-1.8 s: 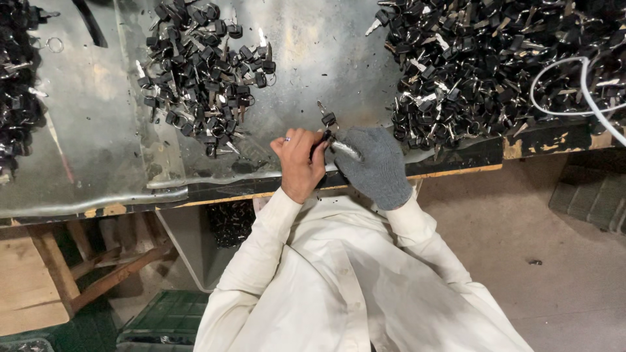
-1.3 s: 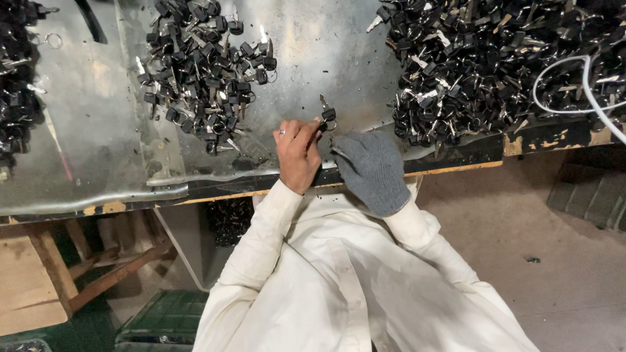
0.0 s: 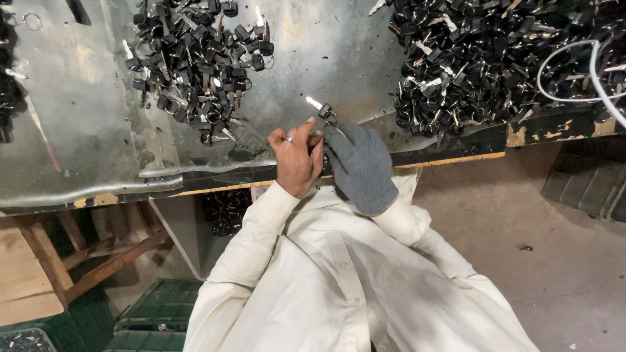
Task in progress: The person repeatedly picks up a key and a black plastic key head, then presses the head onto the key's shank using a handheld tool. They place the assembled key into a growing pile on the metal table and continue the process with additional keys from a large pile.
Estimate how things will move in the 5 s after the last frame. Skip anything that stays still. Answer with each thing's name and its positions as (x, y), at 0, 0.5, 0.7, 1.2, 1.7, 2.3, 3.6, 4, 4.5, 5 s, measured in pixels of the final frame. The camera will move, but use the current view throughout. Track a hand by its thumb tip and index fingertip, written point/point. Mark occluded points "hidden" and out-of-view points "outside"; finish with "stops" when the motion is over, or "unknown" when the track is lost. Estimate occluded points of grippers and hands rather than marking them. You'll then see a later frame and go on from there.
hand tool with white wrapped handle: (335, 156) (329, 161) (337, 154) (404, 152) (381, 171) (370, 141) (358, 154) (355, 154) (354, 142) (368, 129)
pair of black-headed keys on a ring: (326, 118) (320, 126) (319, 133) hidden hidden hidden hidden hidden hidden hidden
pair of black-headed keys on a ring: hidden hidden hidden hidden (366, 175) (356, 115) (349, 119) (339, 115) (334, 121) (338, 90)
left hand: (318, 141)/(311, 119) (310, 144)/(303, 123) (314, 158)/(310, 140) (384, 8)/outside (359, 187)/(370, 171) (338, 134)/(342, 126) (339, 136)/(332, 114) (319, 136)/(323, 118) (340, 160)/(327, 128) (332, 104)/(329, 94)
right hand: (330, 147)/(329, 128) (327, 166)/(325, 144) (329, 161)/(324, 142) (397, 169)/(400, 118) (362, 188)/(372, 153) (365, 146)/(372, 126) (354, 154)/(356, 136) (350, 156)/(350, 141) (352, 146)/(347, 131) (362, 126)/(363, 105)

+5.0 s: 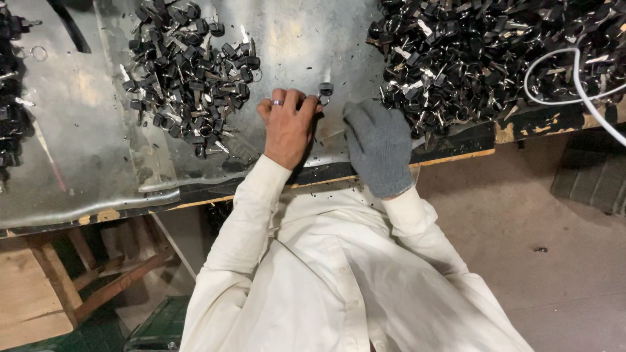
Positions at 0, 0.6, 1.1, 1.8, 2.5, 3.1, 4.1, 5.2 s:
hand tool with white wrapped handle: (351, 132) (335, 155) (338, 147) (327, 160) (324, 160) (325, 168) (362, 151) (359, 154)
pair of black-headed keys on a ring: (324, 97) (324, 127) (328, 120) (323, 124) (322, 124) (309, 124) (348, 154) hidden
left hand: (319, 111)/(315, 101) (309, 142)/(312, 134) (312, 137)/(316, 129) (306, 145)/(314, 127) (304, 147)/(314, 130) (300, 141)/(301, 125) (328, 165)/(340, 147) (257, 51)/(250, 31)
right hand: (345, 130)/(344, 110) (328, 152)/(327, 135) (330, 147)/(332, 132) (330, 158)/(324, 133) (325, 156)/(321, 138) (327, 173)/(320, 155) (349, 155)/(356, 120) (343, 160)/(357, 135)

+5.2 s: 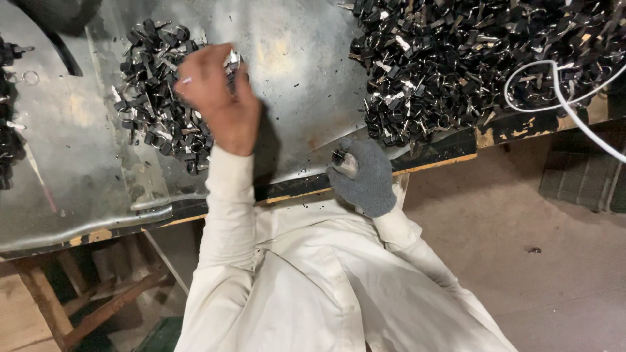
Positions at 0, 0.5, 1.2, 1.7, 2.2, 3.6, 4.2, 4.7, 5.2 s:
hand tool with white wrapped handle: (345, 162) (360, 160) (337, 162) (332, 150) (324, 156) (326, 162) (328, 153) (328, 164) (325, 148)
pair of black-headed keys on a ring: hidden (345, 68) (321, 122) (319, 130) (315, 125) (317, 132) (322, 129) (314, 124) (317, 128)
left hand: (242, 69)/(234, 50) (343, 91)/(343, 65) (319, 140)/(314, 129) (308, 147)/(309, 135) (307, 143)/(309, 132) (303, 148)/(307, 144) (308, 144)/(310, 139) (304, 142)/(288, 118) (307, 150)/(298, 133)
right hand: (330, 170)/(342, 144) (338, 168)/(352, 141) (332, 165)/(340, 139) (326, 154)/(325, 140) (324, 152)/(318, 129) (320, 158)/(317, 142) (323, 155)/(322, 140) (324, 163)/(322, 148) (314, 152)/(314, 142)

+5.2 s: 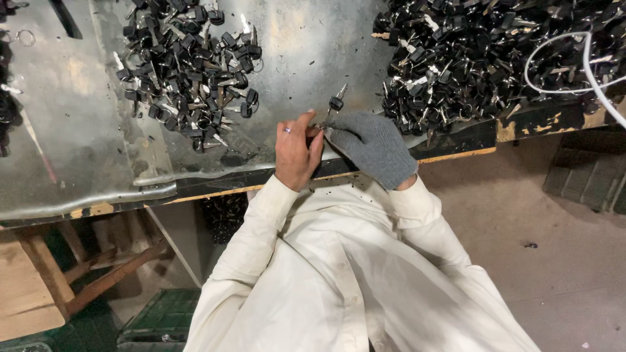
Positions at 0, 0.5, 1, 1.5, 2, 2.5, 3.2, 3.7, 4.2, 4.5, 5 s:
hand tool with white wrapped handle: (341, 132) (329, 150) (381, 144) (383, 149) (370, 148) (371, 161) (363, 124) (345, 142) (347, 132) (338, 136) (373, 144)
pair of black-headed keys on a ring: (333, 110) (318, 119) hidden hidden hidden hidden hidden hidden hidden hidden hidden
pair of black-headed keys on a ring: hidden hidden hidden (364, 61) (350, 157) (341, 171) (339, 103) (334, 117) (326, 110) (322, 113) (355, 149)
left hand: (320, 133)/(312, 114) (313, 141)/(306, 121) (243, 53)/(240, 28) (354, 64)/(362, 44) (336, 169)/(351, 149) (325, 177)/(334, 163) (332, 130)/(338, 110) (317, 134)/(323, 130) (318, 128)/(320, 129) (319, 130)/(322, 127) (338, 158)/(352, 148)
right hand: (330, 136)/(329, 125) (321, 143)/(320, 121) (369, 156)/(380, 110) (365, 159)/(382, 107) (354, 155)/(362, 118) (348, 168)/(357, 140) (350, 126)/(371, 96) (339, 142)/(340, 123) (341, 135)/(338, 120) (333, 134)/(330, 112) (348, 143)/(365, 117)

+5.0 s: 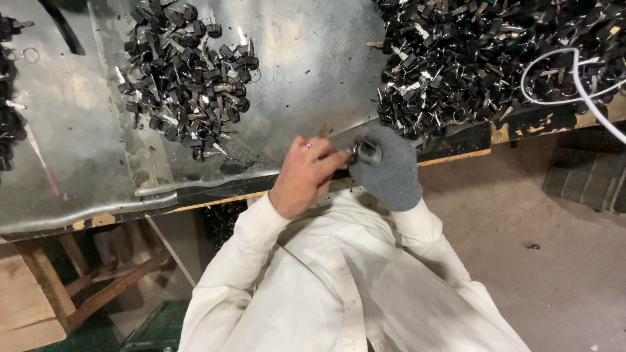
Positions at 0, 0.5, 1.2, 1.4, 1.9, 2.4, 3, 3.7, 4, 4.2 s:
hand tool with white wrapped handle: (368, 151) (343, 146) (328, 154) (324, 157) (338, 151) (326, 158) (360, 133) (333, 149) (337, 140) (339, 140)
pair of black-headed keys on a ring: (350, 156) (331, 120) (325, 122) (326, 124) (320, 123) (325, 121) (327, 98) (321, 121) (323, 116) (325, 117)
left hand: (334, 166)/(347, 155) (316, 134)/(316, 127) (303, 133)/(312, 121) (305, 135)/(313, 127) (305, 136)/(304, 122) (307, 145)/(298, 124) (312, 112)/(319, 99) (305, 141)/(312, 134) (309, 132)/(306, 119) (313, 133)/(313, 126)
right hand: (343, 151)/(359, 125) (331, 149)/(339, 129) (323, 151)/(325, 133) (324, 155)/(324, 135) (328, 149)/(327, 135) (318, 151)/(318, 134) (350, 133)/(352, 115) (328, 150)/(327, 135) (328, 143)/(331, 124) (331, 143)/(332, 125)

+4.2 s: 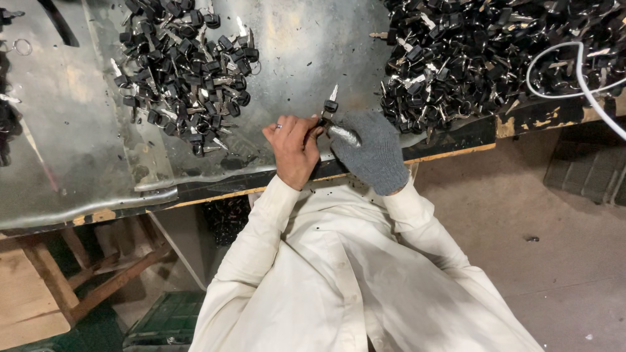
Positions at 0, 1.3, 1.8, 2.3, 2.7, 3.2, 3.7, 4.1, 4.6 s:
hand tool with white wrapped handle: (343, 135) (342, 139) (385, 136) (382, 142) (373, 157) (354, 143) (333, 149) (349, 140) (333, 154)
pair of black-headed keys on a ring: (329, 111) (319, 126) (298, 118) (276, 109) (256, 101) stops
pair of black-headed keys on a ring: hidden hidden hidden hidden (337, 154) (332, 102) (327, 116) (330, 112) (330, 119)
left hand: (317, 128)/(317, 120) (316, 146)/(304, 120) (300, 56)/(302, 39) outside (339, 153)/(340, 144) (329, 120)/(324, 102) (320, 139)/(325, 134) (322, 129)/(323, 123) (312, 151)/(323, 124)
right hand: (335, 138)/(337, 119) (335, 144)/(330, 130) (365, 158)/(385, 107) (361, 163)/(383, 110) (348, 177)/(359, 143) (349, 153)/(360, 120) (337, 143)/(336, 128) (340, 141)/(341, 124) (335, 152)/(334, 129)

